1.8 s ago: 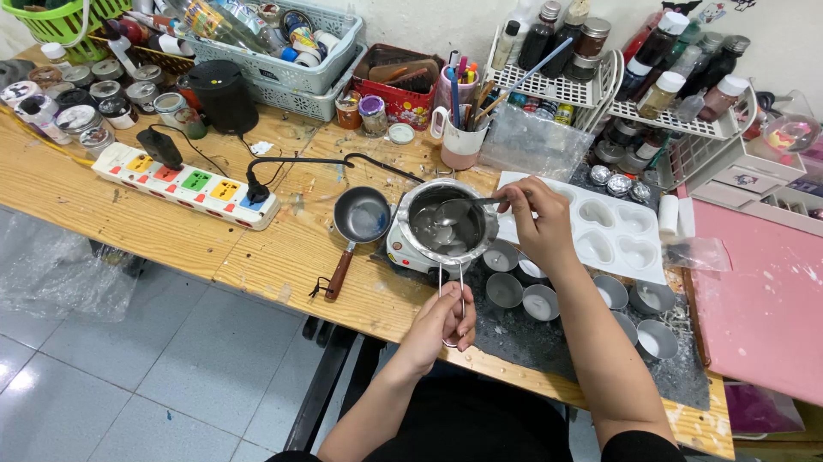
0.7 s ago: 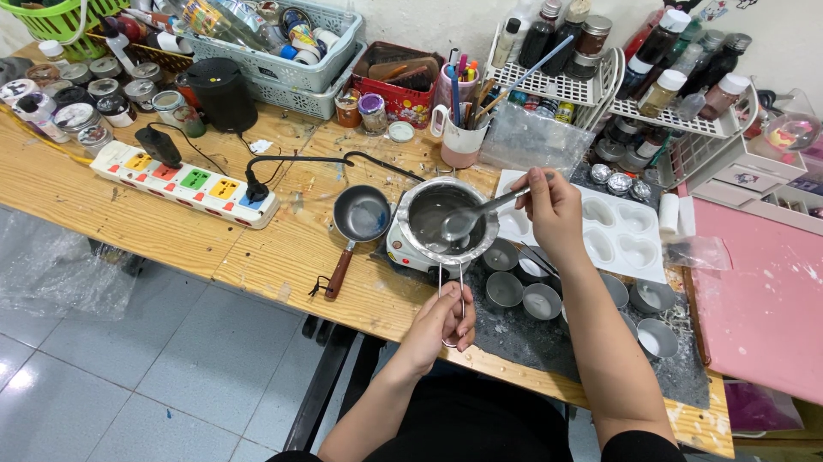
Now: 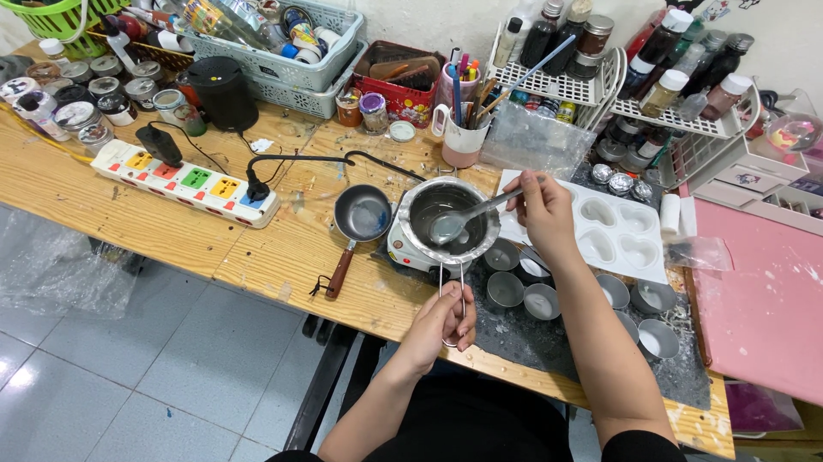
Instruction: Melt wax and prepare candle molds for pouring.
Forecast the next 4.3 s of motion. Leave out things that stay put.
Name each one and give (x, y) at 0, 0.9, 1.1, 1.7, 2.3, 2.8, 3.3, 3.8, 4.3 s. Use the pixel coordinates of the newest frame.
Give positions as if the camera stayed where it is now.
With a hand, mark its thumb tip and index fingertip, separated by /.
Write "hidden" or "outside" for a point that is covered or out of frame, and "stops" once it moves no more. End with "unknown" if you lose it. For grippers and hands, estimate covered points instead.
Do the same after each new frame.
metal spoon: (476, 212) (475, 203) (477, 198) (480, 211) (476, 208) (477, 198) (470, 220) (487, 190) (480, 218)
right hand: (528, 174)/(509, 190) (510, 194)/(503, 200) (504, 194)/(500, 199) (521, 185)/(512, 195) (496, 204)/(496, 204) (520, 182)/(508, 188) (507, 187)/(491, 202) (537, 176)/(522, 182) (506, 185)/(493, 202)

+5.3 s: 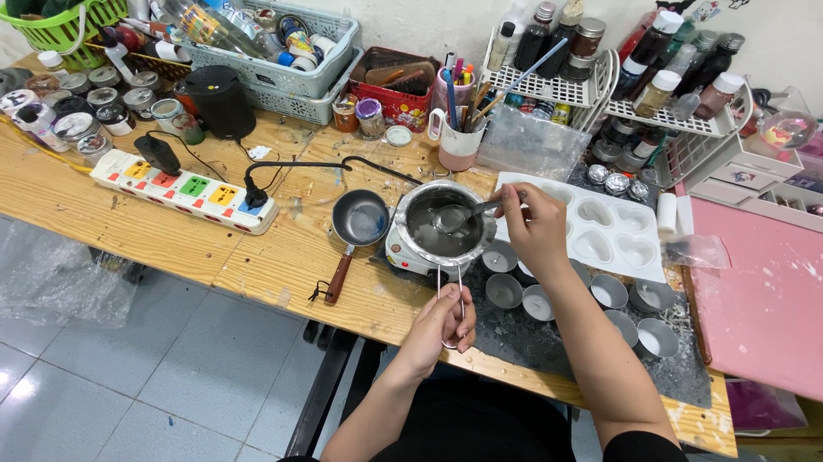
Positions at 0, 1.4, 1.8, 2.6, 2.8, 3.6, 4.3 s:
right hand: (504, 188)/(497, 196) (510, 188)/(497, 199) (492, 203)/(488, 210) (496, 195)/(491, 202) (500, 190)/(492, 199) (503, 188)/(495, 198) (504, 196)/(499, 205)

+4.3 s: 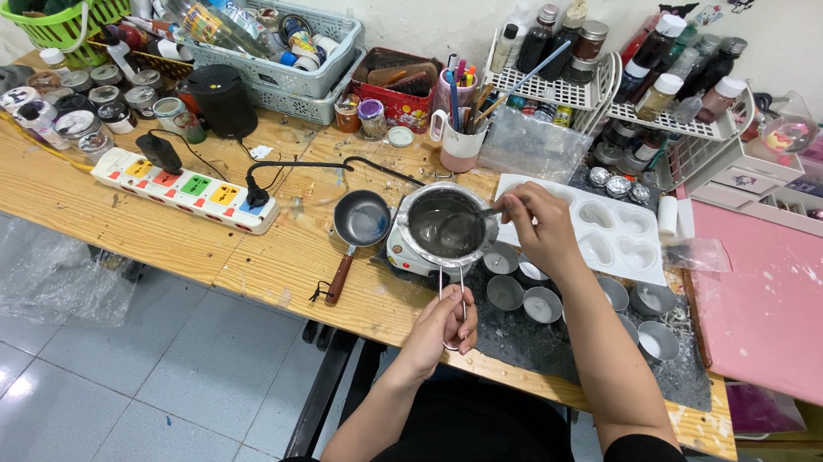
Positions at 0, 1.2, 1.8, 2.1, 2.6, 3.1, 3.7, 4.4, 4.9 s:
right hand: (506, 197)/(501, 206) (504, 192)/(489, 208) (519, 198)/(513, 205) (500, 211)/(498, 216) (503, 194)/(497, 202) (524, 180)/(506, 191) (505, 191)/(493, 208) (500, 199)/(493, 203) (503, 203)/(498, 206)

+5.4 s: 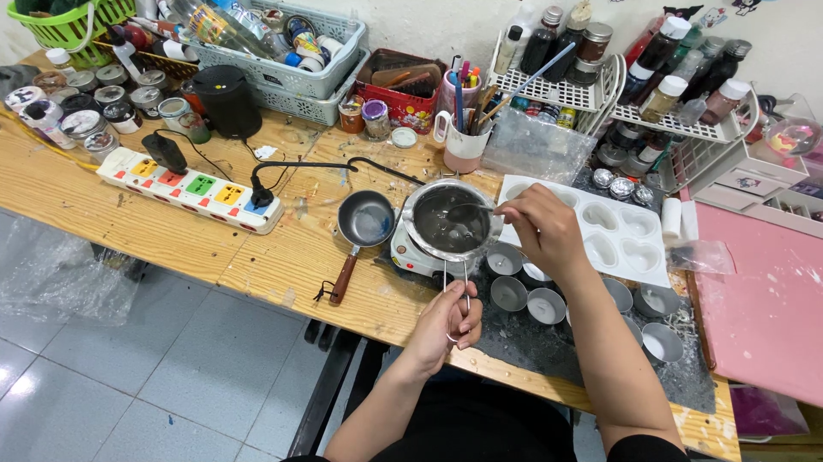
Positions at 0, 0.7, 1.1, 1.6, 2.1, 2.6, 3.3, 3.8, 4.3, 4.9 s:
metal spoon: (481, 208) (477, 220) (484, 215) (492, 221) (483, 215) (475, 221) (487, 212) (471, 223) (468, 218) (479, 222)
right hand: (504, 211)/(502, 211) (515, 190)/(503, 203) (515, 194)/(508, 204) (528, 190)/(523, 208) (493, 211)/(501, 210) (520, 185)/(506, 202) (508, 200)/(510, 206) (496, 206)/(490, 216) (496, 203)/(489, 211) (511, 192)/(503, 205)

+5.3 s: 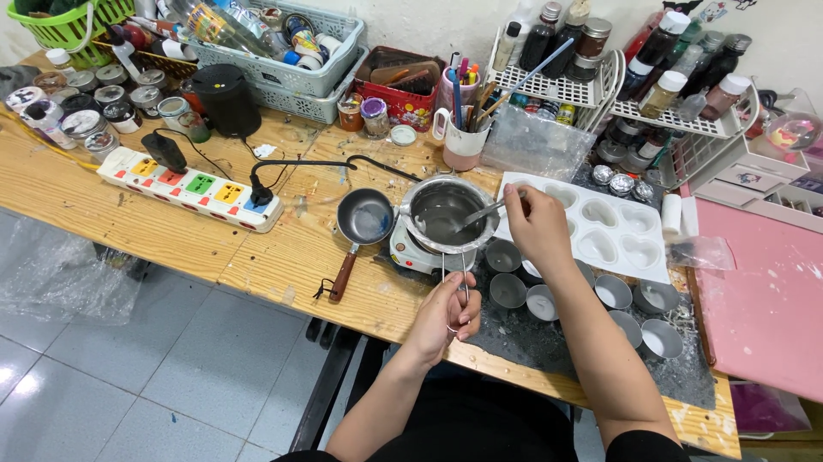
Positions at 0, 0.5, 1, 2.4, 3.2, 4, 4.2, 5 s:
metal spoon: (477, 216) (478, 214) (482, 215) (486, 208) (477, 204) (480, 209) (481, 199) (473, 212)
right hand: (507, 187)/(511, 205) (513, 191)/(516, 217) (516, 193)/(522, 221) (509, 205)/(506, 203) (512, 190)/(500, 196) (503, 198)/(499, 203) (514, 193)/(507, 195) (520, 185)/(500, 198)

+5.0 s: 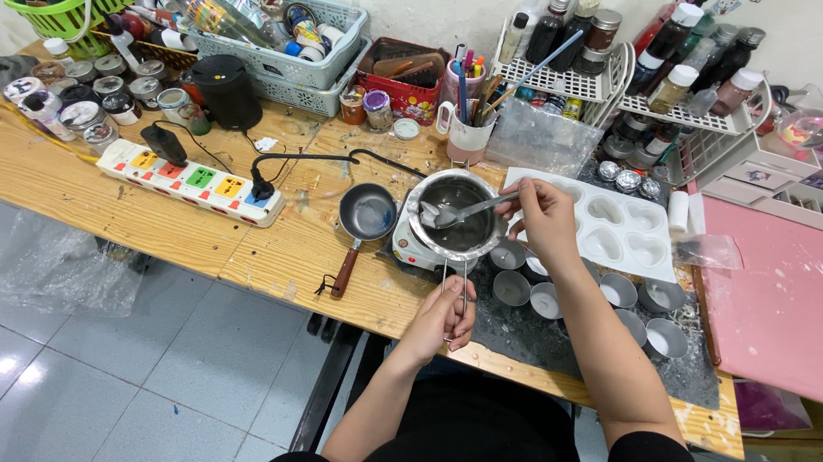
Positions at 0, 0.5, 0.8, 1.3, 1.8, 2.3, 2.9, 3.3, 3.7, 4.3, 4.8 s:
metal spoon: (476, 208) (489, 197) (487, 216) (472, 210) (478, 199) (477, 220) (479, 239) (471, 227) (483, 209) (486, 198) (469, 199)
left hand: (453, 279)/(471, 297) (452, 281)/(468, 299) (451, 280)/(467, 298) (452, 280)/(467, 299) (450, 281)/(466, 299) (449, 280)/(466, 297) (451, 280)/(467, 298) (450, 279)/(466, 298) (447, 279)/(464, 296) (418, 262)/(430, 260) (386, 242)/(404, 230)
right hand: (524, 181)/(504, 194) (532, 178)/(518, 186) (514, 201)/(511, 204) (515, 186)/(497, 197) (529, 179)/(511, 188) (508, 217)/(502, 216) (518, 225)/(502, 233) (527, 218)/(506, 224) (509, 224)/(505, 223) (498, 202)/(508, 205) (479, 180)/(478, 181)

